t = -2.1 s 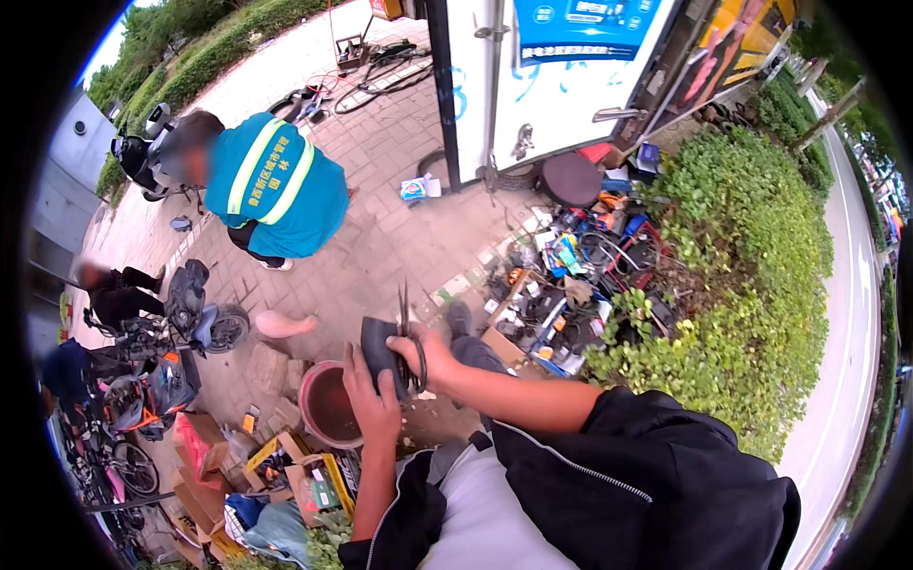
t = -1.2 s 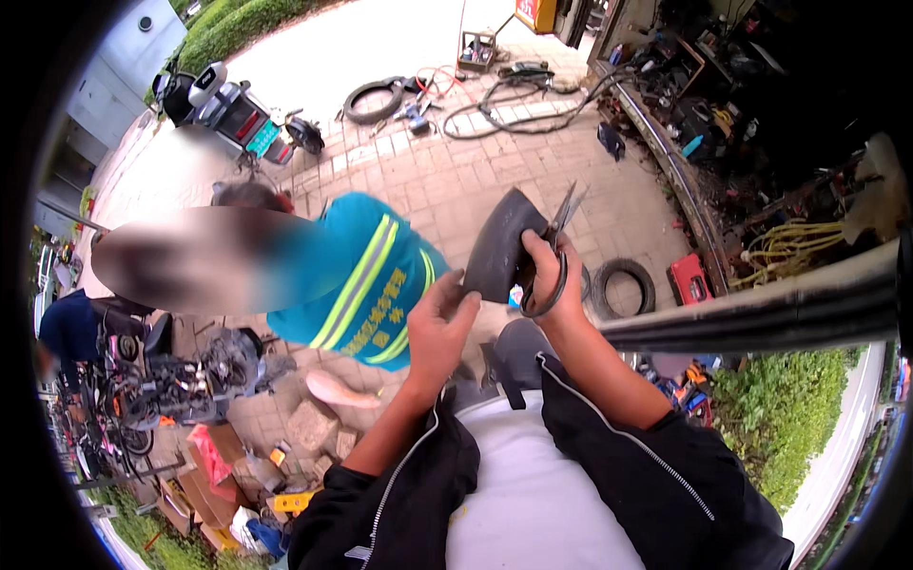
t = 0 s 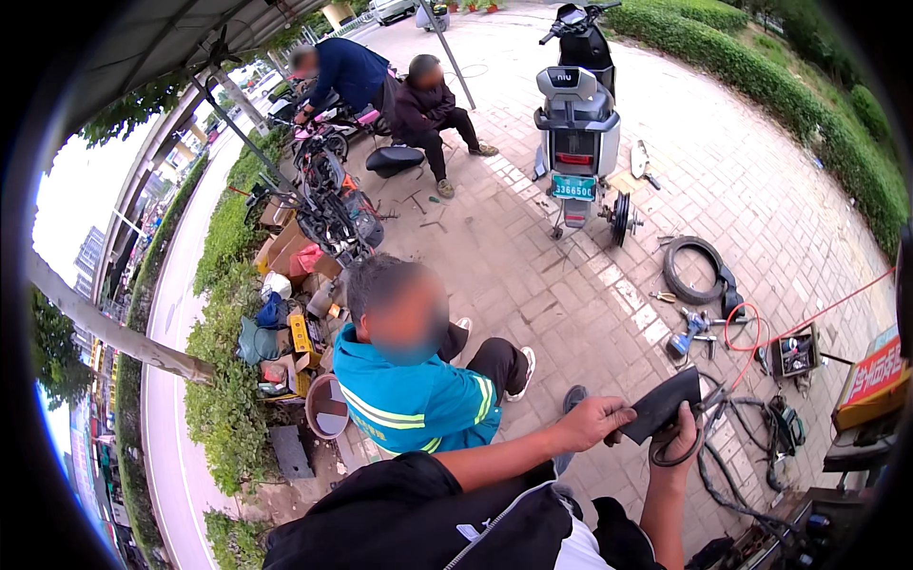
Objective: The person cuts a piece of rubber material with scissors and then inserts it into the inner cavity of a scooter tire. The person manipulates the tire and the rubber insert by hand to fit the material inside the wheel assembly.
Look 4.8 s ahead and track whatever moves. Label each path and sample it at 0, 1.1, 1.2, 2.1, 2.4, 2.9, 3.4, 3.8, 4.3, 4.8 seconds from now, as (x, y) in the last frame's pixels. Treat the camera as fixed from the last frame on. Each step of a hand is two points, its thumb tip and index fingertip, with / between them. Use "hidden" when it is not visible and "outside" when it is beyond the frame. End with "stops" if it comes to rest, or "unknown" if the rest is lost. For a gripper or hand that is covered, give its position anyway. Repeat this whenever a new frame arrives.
small dark rubber piece: (660, 405) (670, 150) (664, 149) (623, 88) (625, 75) (627, 70) (619, 70) (607, 75) (616, 75) (620, 72)
large black metal scissors: (690, 419) (704, 158) (706, 155) (676, 113) (682, 103) (680, 89) (666, 91) stops
left hand: (633, 413)/(631, 425) (655, 157)/(653, 162) (646, 149)/(645, 152) (628, 89)/(631, 90) (631, 76)/(631, 78) (638, 74)/(636, 75) (632, 75)/(631, 74) (623, 78)/(620, 76) stops
right hand: (687, 402)/(685, 390) (697, 145)/(687, 152) (698, 142)/(689, 151) (674, 107)/(664, 117) (686, 94)/(671, 112) (688, 77)/(662, 99) (673, 78)/(653, 102) (662, 80)/(647, 106) (668, 82)/(658, 102) (669, 81)/(657, 101)

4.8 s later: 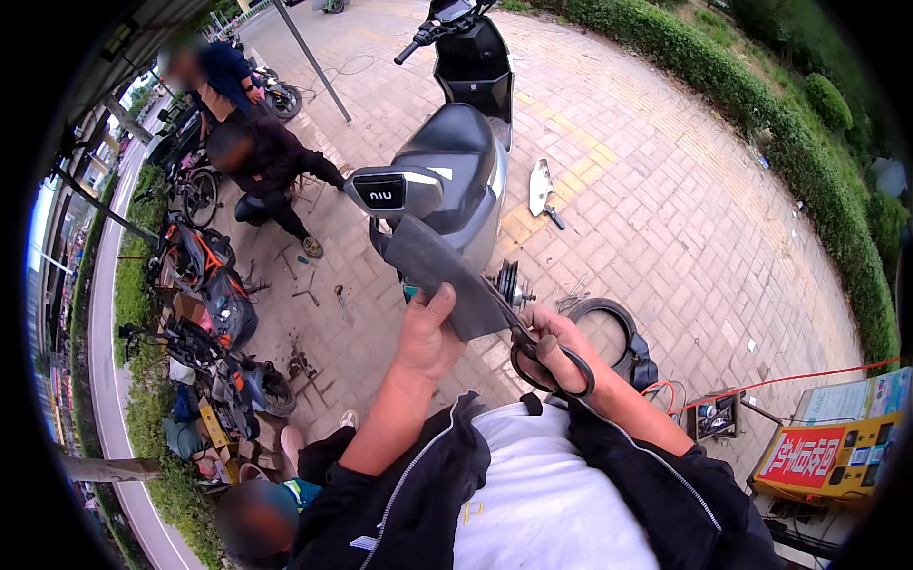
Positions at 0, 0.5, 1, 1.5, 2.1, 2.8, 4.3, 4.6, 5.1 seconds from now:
small dark rubber piece: (445, 276) (453, 288) (462, 301) (468, 312) (467, 293) (480, 302) (495, 331) (507, 304) (500, 306)
large black metal scissors: (526, 339) (529, 345) (529, 354) (526, 358) (519, 342) (522, 336) (536, 272) (569, 256) (566, 260)
left hand: (454, 286)/(465, 266) (465, 289)/(472, 279) (480, 310)/(479, 286) (485, 320)/(484, 293) (453, 274)/(462, 260) (479, 293)/(484, 279) (510, 315)/(516, 302) (479, 308)/(482, 295) (470, 301)/(464, 287)
right hand: (547, 343)/(519, 345) (544, 348)/(520, 350) (546, 355)/(525, 349) (543, 360)/(518, 349) (538, 338)/(507, 331) (543, 332)/(506, 325) (512, 292)/(521, 254) (539, 266)/(558, 241) (537, 273)/(558, 241)

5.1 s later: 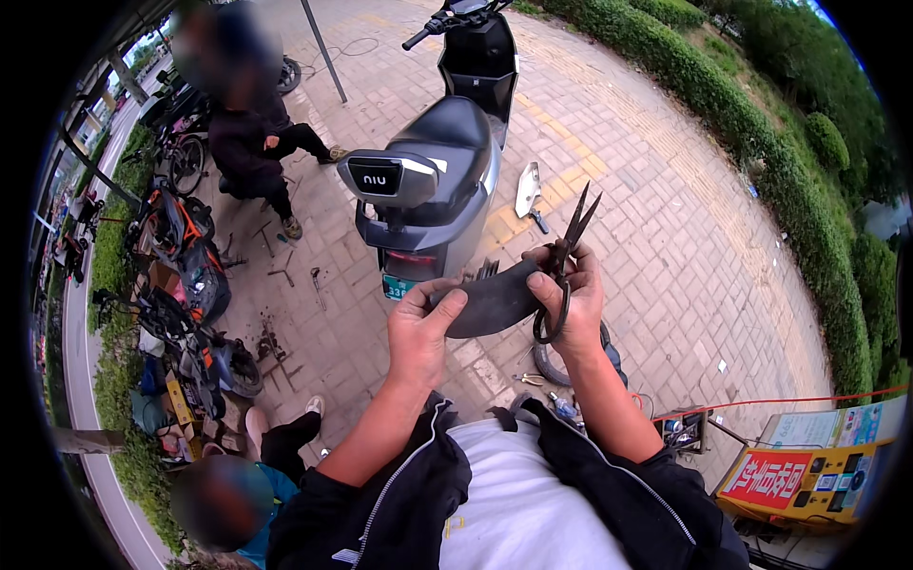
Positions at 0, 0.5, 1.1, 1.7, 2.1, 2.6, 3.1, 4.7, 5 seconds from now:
small dark rubber piece: (489, 304) (493, 291) (483, 269) (494, 268) (500, 308) (501, 335) (481, 343) (472, 380) (504, 384)
large black metal scissors: (561, 264) (553, 288) (510, 288) (519, 294) (560, 293) (546, 311) (533, 346) (514, 383) (549, 381)
left hand: (459, 296)/(453, 281) (473, 285)/(465, 279) (477, 289)/(477, 267) (486, 294)/(491, 267) (487, 302)/(488, 290) (512, 325)/(508, 306) (486, 335)/(484, 319) (479, 372)/(475, 363) (511, 377)/(504, 367)
right hand: (531, 274)/(554, 244) (527, 282)/(560, 267) (489, 293)/(522, 274) (493, 300)/(522, 276) (529, 299)/(551, 276) (521, 321)/(540, 290) (517, 383)/(542, 334) (501, 410)/(517, 371) (538, 407)/(543, 367)

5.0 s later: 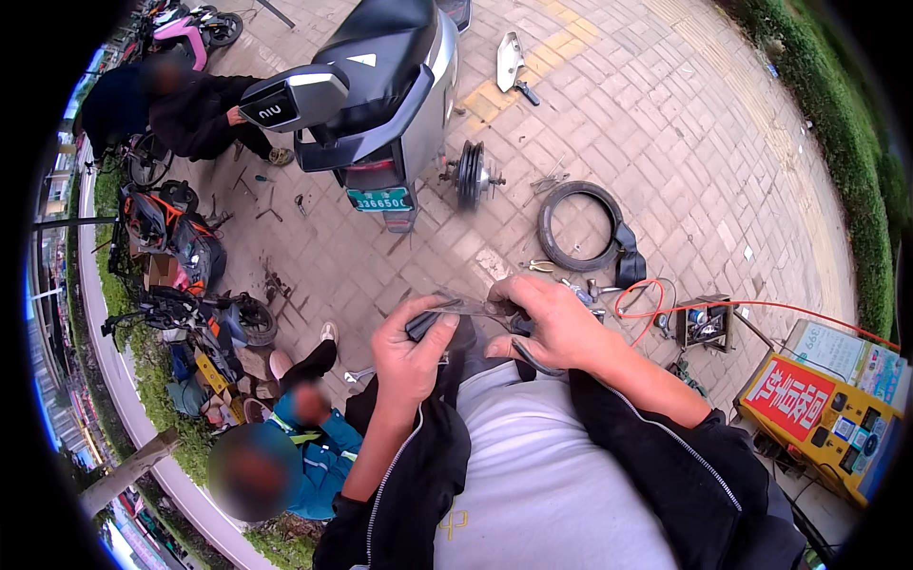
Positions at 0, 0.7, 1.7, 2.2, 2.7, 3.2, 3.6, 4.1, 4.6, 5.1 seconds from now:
small dark rubber piece: (445, 326) (435, 290) (423, 245) (493, 238) (560, 214) (614, 223) (632, 253) (589, 251) (483, 271) (481, 304)
large black metal scissors: (502, 318) (473, 280) (468, 236) (596, 211) (643, 291) (601, 367) (643, 388) hidden hidden hidden
left hand: (451, 317)/(444, 303) (429, 276)/(428, 263) (419, 230)/(419, 216) (457, 202)/(484, 187) (590, 229)/(593, 215) (631, 230)/(632, 226) (654, 253)/(650, 250) (626, 261)/(623, 249) (515, 303)/(485, 260) (484, 310)/(483, 303)
right hand: (488, 355)/(495, 298) (456, 323)/(477, 261) (448, 281)/(476, 228) (590, 204)/(572, 201) (636, 287)/(634, 286) (598, 371)/(596, 377) (639, 375)/(634, 380) (631, 290)/(623, 296) (506, 253)/(502, 262) (487, 284)/(479, 295)

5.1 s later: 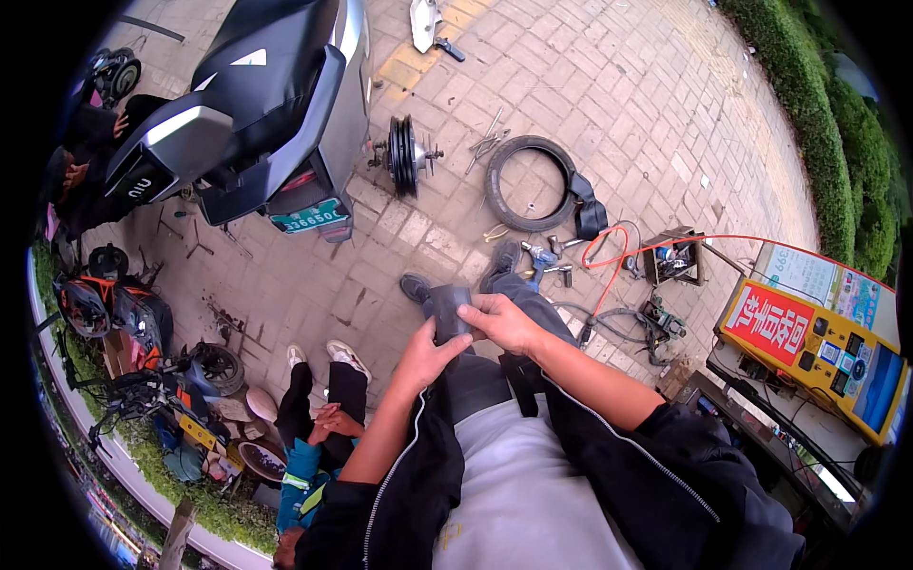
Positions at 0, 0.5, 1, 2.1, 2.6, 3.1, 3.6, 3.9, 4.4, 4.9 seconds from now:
small dark rubber piece: (451, 313) (510, 274) (552, 246) (518, 219) hidden hidden hidden hidden hidden hidden
black scooter tire: (531, 182) (531, 182) (531, 182) (521, 148) (466, 164) (489, 156) (516, 131) (472, 162) (463, 165) (465, 167)
left hand: (463, 336)/(457, 323) (426, 276)/(427, 277) (445, 229)/(438, 220) (411, 147)/(381, 135) (404, 151)/(381, 142) (407, 149)/(385, 143) (407, 149)/(384, 143) (405, 156)/(379, 150) (408, 158)/(385, 153) (398, 154)/(386, 155)
right hand: (459, 308)/(451, 318) (530, 253)/(521, 261) (515, 230)/(531, 224) (539, 141)/(535, 141) (473, 149)/(478, 149) (498, 147)/(526, 127) (511, 136)/(546, 113) (487, 157)/(517, 138) (471, 167)/(499, 141) (468, 166)/(498, 143)

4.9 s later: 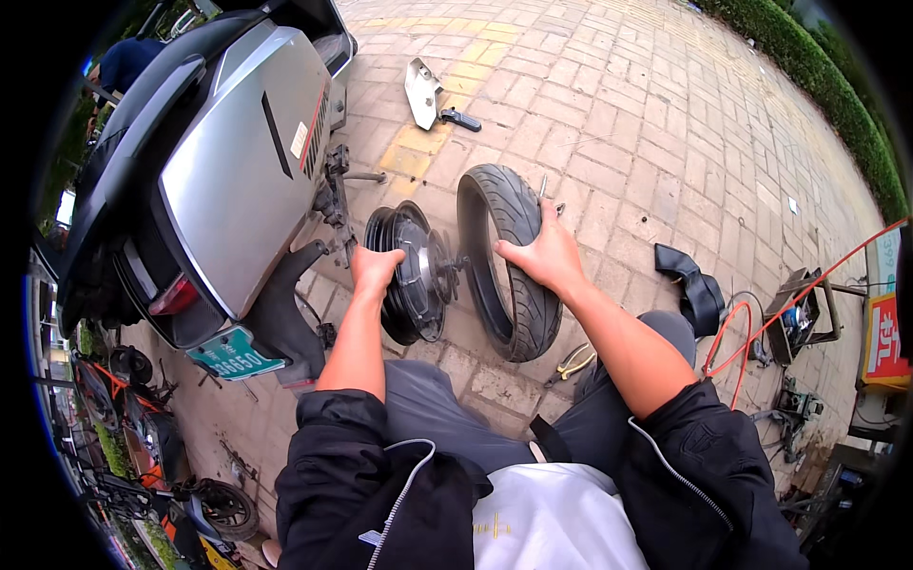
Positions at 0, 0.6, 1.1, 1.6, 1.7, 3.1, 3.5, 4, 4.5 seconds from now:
black scooter tire: (508, 262) (466, 256) (450, 248) (454, 241) (450, 246) (446, 251) (467, 246) (400, 259) (401, 263)
black hub motor wheel rim: (407, 272) (402, 267) (409, 261) (423, 241) (420, 243) (423, 249) (435, 241) (410, 234) (404, 264)
left hand: (399, 256)/(385, 261) (383, 250)/(372, 252) (413, 246)/(377, 249) (436, 244)/(422, 256) (435, 243)/(422, 253) (445, 235)/(434, 235) (450, 223)/(439, 223) (387, 250)/(358, 249) (355, 267)/(319, 246)
right hand: (503, 248)/(548, 203) (454, 235)/(506, 196) (436, 231)/(487, 189) (442, 231)/(488, 198) (440, 230)/(485, 196) (437, 215)/(468, 184) (452, 199)/(484, 172) (398, 256)/(419, 255) (695, 234)/(697, 237)

